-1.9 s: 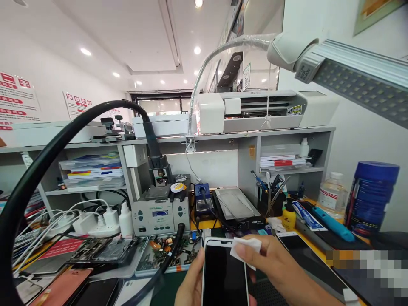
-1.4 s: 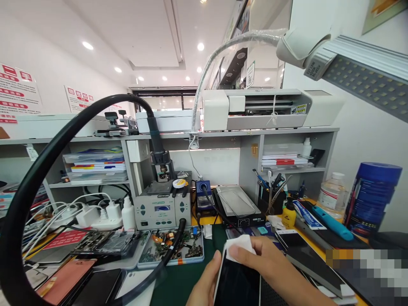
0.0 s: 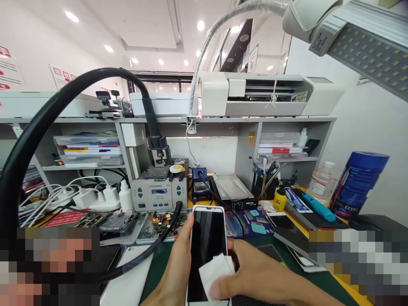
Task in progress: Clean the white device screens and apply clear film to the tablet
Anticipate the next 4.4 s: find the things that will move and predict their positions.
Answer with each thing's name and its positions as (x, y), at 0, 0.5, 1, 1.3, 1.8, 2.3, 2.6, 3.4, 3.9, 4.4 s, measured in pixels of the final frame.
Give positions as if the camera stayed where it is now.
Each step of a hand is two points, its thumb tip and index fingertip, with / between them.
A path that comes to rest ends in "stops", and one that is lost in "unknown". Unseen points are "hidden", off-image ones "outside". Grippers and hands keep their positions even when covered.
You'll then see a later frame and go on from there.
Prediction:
white smartphone: (208, 255) (222, 272) (216, 262) (205, 251) (203, 253) (201, 254) (195, 243) (195, 241) (200, 246) (200, 249)
white cleaning wipe: (217, 275) (223, 223) (238, 219) (257, 204) (283, 208) (286, 221) stops
black-edged glass screen protector: (208, 252) (222, 272) (216, 262) (205, 251) (203, 253) (201, 254) (195, 243) (195, 241) (201, 246) (202, 249)
left hand: (197, 212)/(231, 236) (206, 223)/(214, 217) (228, 237)/(235, 256) (213, 221)/(226, 239) (199, 214)/(225, 236) (196, 215)/(219, 232) (186, 215)/(201, 213) (184, 208)/(208, 220) (191, 213)/(211, 223) (194, 219)/(207, 222)
right hand: (213, 292)/(211, 264) (210, 225)/(211, 242) (228, 212)/(228, 243) (249, 198)/(245, 216) (275, 210)/(277, 209) (275, 186)/(271, 189) (210, 287)/(212, 237) (221, 270)/(208, 253) (208, 284)/(208, 235) (210, 295)/(205, 240)

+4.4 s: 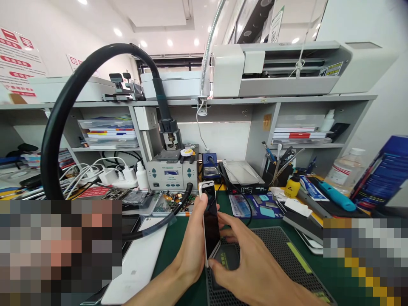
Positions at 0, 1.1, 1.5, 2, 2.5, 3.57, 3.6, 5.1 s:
black-edged glass screen protector: (211, 223) (211, 224) (217, 224) (220, 219) stops
left hand: (204, 195)/(216, 200) (206, 195)/(215, 206) (219, 198)/(221, 195) (226, 235)/(228, 197) (224, 236)/(226, 196) (223, 244)/(226, 209) (223, 245)/(226, 209) (219, 220)/(221, 195)
right hand: (218, 260)/(215, 215) (216, 264)/(213, 219) (220, 260)/(216, 214) (224, 254)/(218, 208) (221, 256)/(220, 208) (225, 256)/(221, 210) (225, 257)/(222, 210) (221, 254)/(220, 214)

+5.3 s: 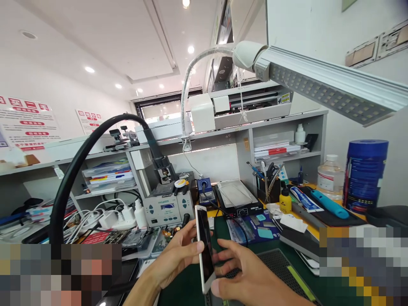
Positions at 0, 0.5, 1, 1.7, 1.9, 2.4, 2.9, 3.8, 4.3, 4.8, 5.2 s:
white smartphone: (205, 248) (201, 250) (234, 287) outside (233, 303) stops
black-edged glass screen protector: (214, 247) (240, 231) (236, 210) (229, 222) (229, 225) (239, 238) (236, 218) (212, 233) (212, 234) (211, 239) (217, 245)
clear plastic film: hidden hidden hidden hidden hidden (149, 248) (167, 242) (204, 230) (205, 231) (210, 237) (216, 243)
left hand: (203, 244)/(207, 222) (192, 252)/(202, 229) (235, 281)/(219, 249) (207, 294)/outside (186, 286)/(180, 305) (149, 231)/(147, 229) unknown
right hand: (214, 289)/(217, 241) (248, 241)/(226, 219) (257, 212)/(228, 210) (248, 222)/(226, 217) (245, 224)/(225, 220) (242, 234)/(224, 230) (234, 233)/(229, 210) (221, 261)/(216, 232) (223, 260)/(216, 233) (219, 271)/(215, 240) (226, 237)/(225, 246)

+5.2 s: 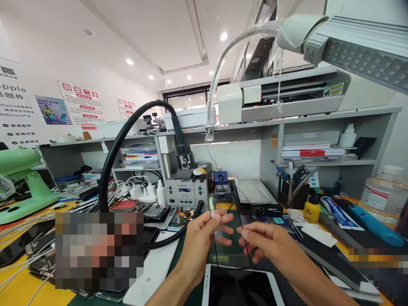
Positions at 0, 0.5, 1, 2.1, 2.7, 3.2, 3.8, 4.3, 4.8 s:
black-edged glass screen protector: (229, 232) (239, 216) (229, 211) (235, 238) (212, 213) (206, 230) (241, 195) (245, 191) (246, 192)
clear plastic film: (228, 230) (238, 216) (227, 211) (232, 232) (209, 211) (204, 231) (241, 195) (245, 191) (246, 192)
left hand: (221, 212)/(228, 212) (249, 243)/(242, 248) (240, 228)/(244, 246) (250, 251)/(257, 273) (235, 224)/(251, 242) (194, 198)/(196, 205) (193, 201)/(192, 210) (199, 204)/(197, 214) (203, 205)/(201, 217)
right hand: (239, 228)/(237, 236) (247, 216)/(243, 223) (235, 234)/(240, 239) (245, 220)/(240, 226) (242, 224)/(237, 232) (249, 244)/(259, 257) (256, 196)/(254, 198) (259, 198)/(258, 199) (299, 193)/(301, 191)

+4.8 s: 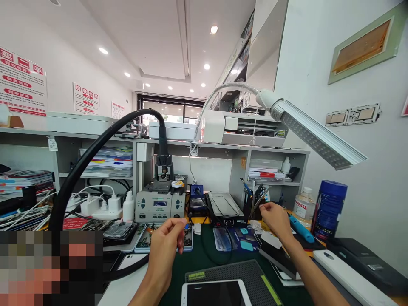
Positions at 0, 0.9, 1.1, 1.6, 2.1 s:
left hand: (189, 219)/(185, 231) (192, 220)/(188, 232) (193, 220)/(188, 233) (190, 220)/(186, 228) (185, 216)/(185, 221)
right hand: (259, 205)/(260, 204) (252, 212)/(254, 209) (252, 210)/(254, 207) (256, 198)/(258, 203) (253, 205)/(250, 207)

